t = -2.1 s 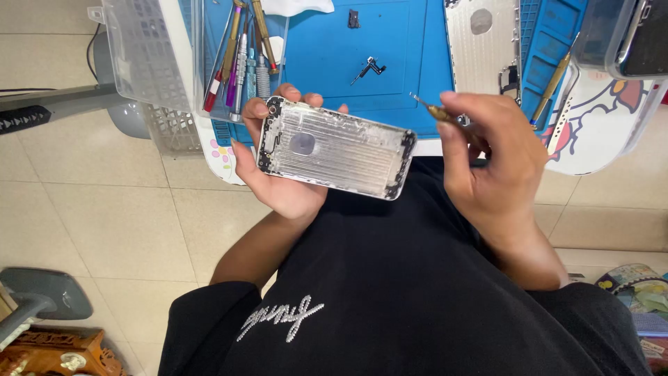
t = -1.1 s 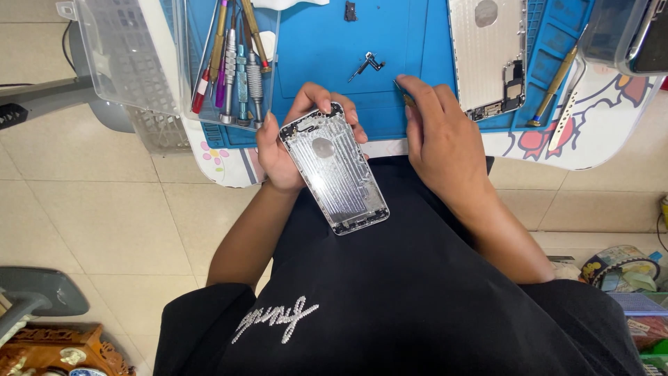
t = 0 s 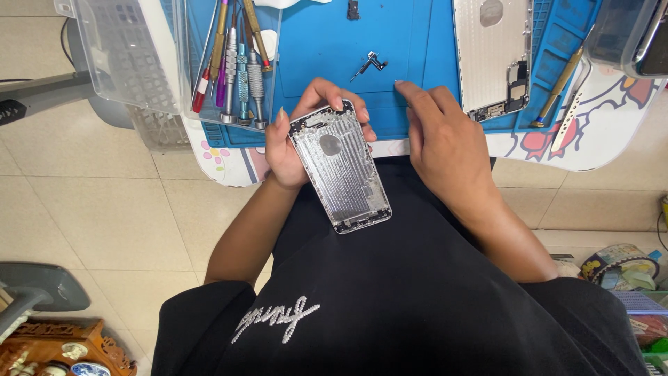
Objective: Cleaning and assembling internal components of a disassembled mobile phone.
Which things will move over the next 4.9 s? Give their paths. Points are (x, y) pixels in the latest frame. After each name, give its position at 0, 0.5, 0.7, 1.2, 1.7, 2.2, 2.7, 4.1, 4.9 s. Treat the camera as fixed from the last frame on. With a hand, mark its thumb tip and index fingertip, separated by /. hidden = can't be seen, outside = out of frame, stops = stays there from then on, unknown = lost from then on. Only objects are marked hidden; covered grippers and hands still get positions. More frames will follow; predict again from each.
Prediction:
empty silver phone back housing: (341, 167) (342, 167) (342, 169) (344, 166) (345, 168) (344, 168) (349, 172) (312, 137) (302, 126)
gold precision screwdriver: (410, 102) (411, 103) (412, 108) (376, 151) (346, 136) (343, 138) (340, 137) (467, 129) (458, 135)
left hand: (275, 107)/(334, 111) (277, 108)/(338, 110) (278, 110)/(339, 112) (276, 101)/(343, 95) (283, 104)/(351, 92) (282, 107)/(349, 101) (302, 129)/(355, 91) (312, 156)/(318, 141) (312, 194)/(279, 124)
right hand: (411, 113)/(401, 82) (412, 112)/(408, 83) (414, 115)/(412, 86) (357, 154)/(355, 136) (340, 140)/(335, 121) (338, 140)/(338, 127) (335, 141)/(332, 124) (435, 120)/(447, 116) (427, 125)/(437, 120)

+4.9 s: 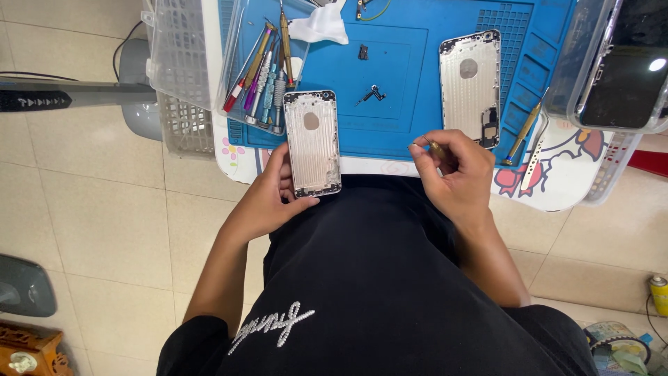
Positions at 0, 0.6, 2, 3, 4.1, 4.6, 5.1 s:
empty silver phone back housing: (313, 143) (322, 136) (324, 130) stops
silver phone back housing with speaker: (471, 90) (471, 90) (496, 98) (396, 201) (378, 221) stops
gold precision screwdriver: (439, 155) (437, 153) (522, 149) (433, 207) (408, 169) (394, 173) (386, 174)
left hand: (314, 200)/(295, 137) (307, 191)/(284, 136) (470, 143)/(470, 118) (349, 170)/(412, 158) (343, 143)/(401, 155) (345, 156)/(403, 164) (345, 155)/(402, 162)
right hand: (415, 145)/(423, 141) (415, 146)/(421, 142) (502, 143)/(509, 137) (406, 216)/(408, 209) (391, 169)/(388, 155) (382, 169)/(380, 157) (384, 169)/(378, 155)

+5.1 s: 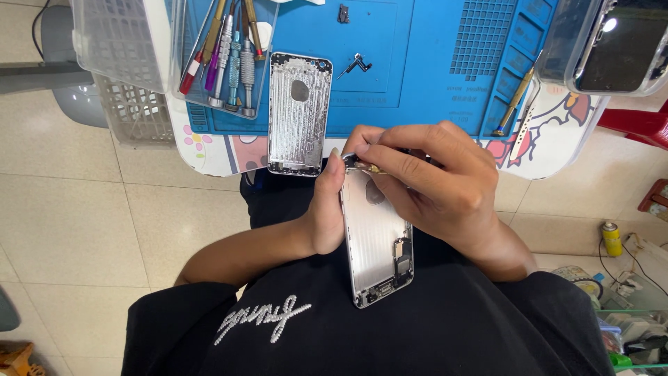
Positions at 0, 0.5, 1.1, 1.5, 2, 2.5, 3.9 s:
silver phone back housing with speaker: (378, 228) (379, 225) (385, 223) (386, 221) (384, 218) (387, 219) (397, 230)
gold precision screwdriver: (377, 169) (387, 178) (404, 226) (397, 218) (390, 211) (389, 202) (453, 176)
left hand: (330, 151)/(391, 152) (328, 151)/(397, 148) (323, 150)/(399, 151) (328, 154)/(402, 152) (324, 159)/(399, 150) (322, 158)/(398, 150) (347, 141)/(415, 147)
right hand: (373, 162)/(367, 150) (376, 170)/(375, 157) (384, 194)/(368, 170) (380, 194)/(366, 169) (362, 197)/(362, 163) (365, 196)/(364, 162) (445, 201)/(437, 191)

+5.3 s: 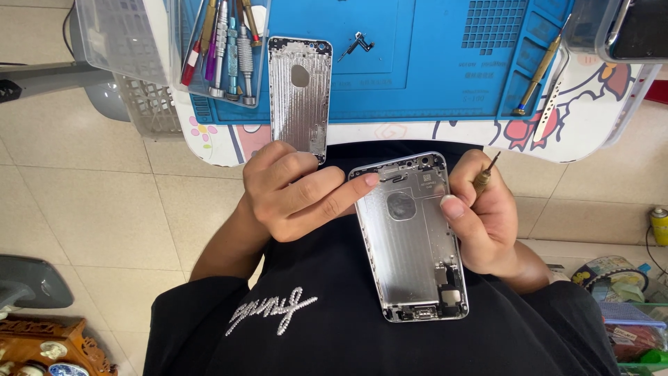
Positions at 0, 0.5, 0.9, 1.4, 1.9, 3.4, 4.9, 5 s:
silver phone back housing with speaker: (410, 237) (410, 237) (412, 237) (412, 237) (398, 234) (294, 167) (303, 166) (304, 165)
gold precision screwdriver: (481, 182) (482, 182) (486, 182) (486, 183) (469, 179) (432, 60) (441, 69) (447, 62)
left hand: (365, 185)/(376, 180) (367, 182)/(381, 179) (380, 196)/(381, 179) (379, 188)/(382, 183) (310, 184)/(378, 131) (194, 118)/(266, 96) (206, 114)/(282, 97) (207, 113)/(283, 96)
right hand: (449, 201)/(463, 204) (449, 203)/(465, 204) (452, 203)/(467, 206) (451, 205)/(467, 206) (436, 199)/(450, 199) (407, 83)/(391, 56) (433, 65)/(456, 27) (442, 51)/(453, 24)

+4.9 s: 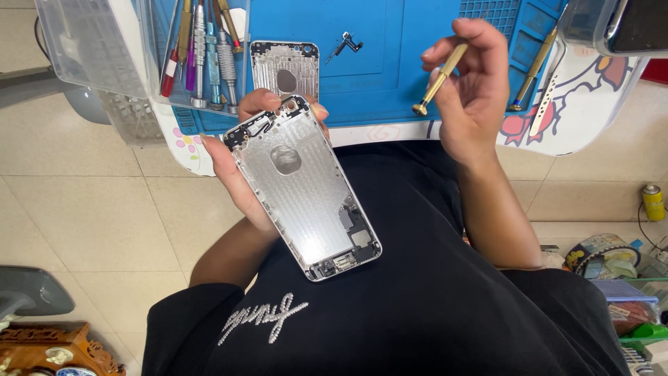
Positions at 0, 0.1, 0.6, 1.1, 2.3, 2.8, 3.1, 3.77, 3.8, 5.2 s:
silver phone back housing with speaker: (302, 188) (303, 187) (307, 186) (312, 186) (314, 187) (315, 187) (317, 188) (323, 186) stops
gold precision screwdriver: (443, 76) (448, 68) (454, 57) (441, 51) (436, 50) (441, 57) (459, 93) (449, 90) (449, 91) (452, 79)
left hand: (197, 141)/(276, 118) (198, 139)/(277, 116) (202, 138)/(280, 118) (205, 137)/(286, 116) (207, 135)/(289, 117) (210, 134)/(290, 116) (213, 136)/(294, 116) (220, 132)/(303, 115) stops
right hand: (434, 72)/(459, 31) (444, 56)/(456, 27) (431, 49)/(423, 50) (411, 46)/(407, 54) (406, 46)/(406, 54) (415, 62)/(421, 43) (432, 88)/(439, 81) (438, 78)/(451, 79) (436, 79)/(449, 80) (436, 70)/(446, 72)

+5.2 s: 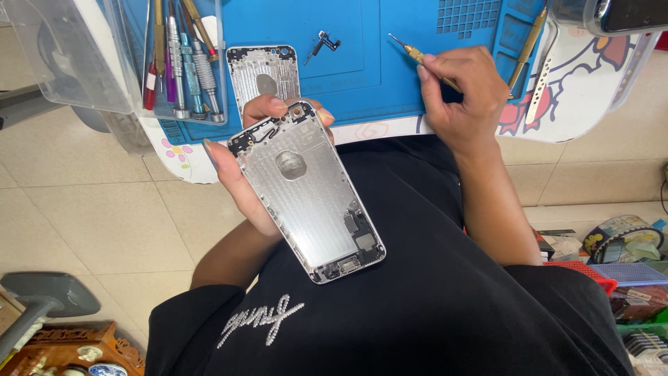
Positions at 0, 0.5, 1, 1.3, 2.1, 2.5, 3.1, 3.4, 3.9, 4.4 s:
gold precision screwdriver: (439, 72) (436, 70) (438, 71) (438, 72) (437, 73) (435, 73) (435, 72) (435, 72) (432, 78) (424, 77)
right hand: (423, 64)/(432, 66) (421, 62)/(429, 66) (425, 62)/(434, 66) (426, 63)/(434, 66) (424, 66)/(432, 62) (418, 65)/(423, 60) (419, 64)/(423, 61) (423, 66)/(423, 59) (419, 73)/(417, 63) (415, 87)/(408, 39)

